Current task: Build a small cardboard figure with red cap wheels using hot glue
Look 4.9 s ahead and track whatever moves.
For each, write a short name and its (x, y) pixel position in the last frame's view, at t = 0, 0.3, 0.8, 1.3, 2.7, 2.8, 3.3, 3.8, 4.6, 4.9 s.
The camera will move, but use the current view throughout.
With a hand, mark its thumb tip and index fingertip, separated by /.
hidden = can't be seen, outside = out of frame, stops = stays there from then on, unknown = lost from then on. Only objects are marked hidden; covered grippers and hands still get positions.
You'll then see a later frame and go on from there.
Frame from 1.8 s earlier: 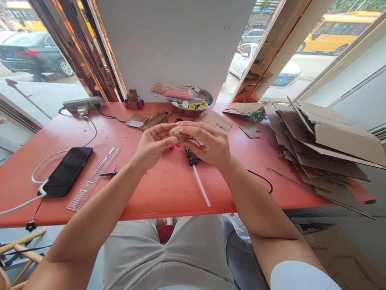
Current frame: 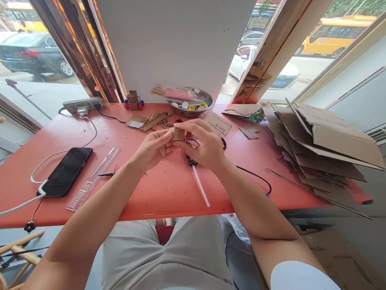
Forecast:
left hand: (175, 131)/(177, 137) (175, 130)/(175, 135) (176, 129)/(174, 137) (182, 134)/(178, 140) (178, 130)/(179, 127) (178, 130)/(180, 127) (178, 128)/(179, 127) (169, 121)/(175, 130) (174, 127)/(174, 130) (175, 128)/(173, 132)
right hand: (173, 139)/(168, 127) (172, 139)/(166, 127) (171, 138)/(166, 128) (170, 140)/(166, 130) (178, 138)/(177, 136) (178, 139)/(177, 136) (174, 139)/(177, 132) (174, 138)/(173, 127) (174, 139)/(170, 126) (173, 139)/(170, 125)

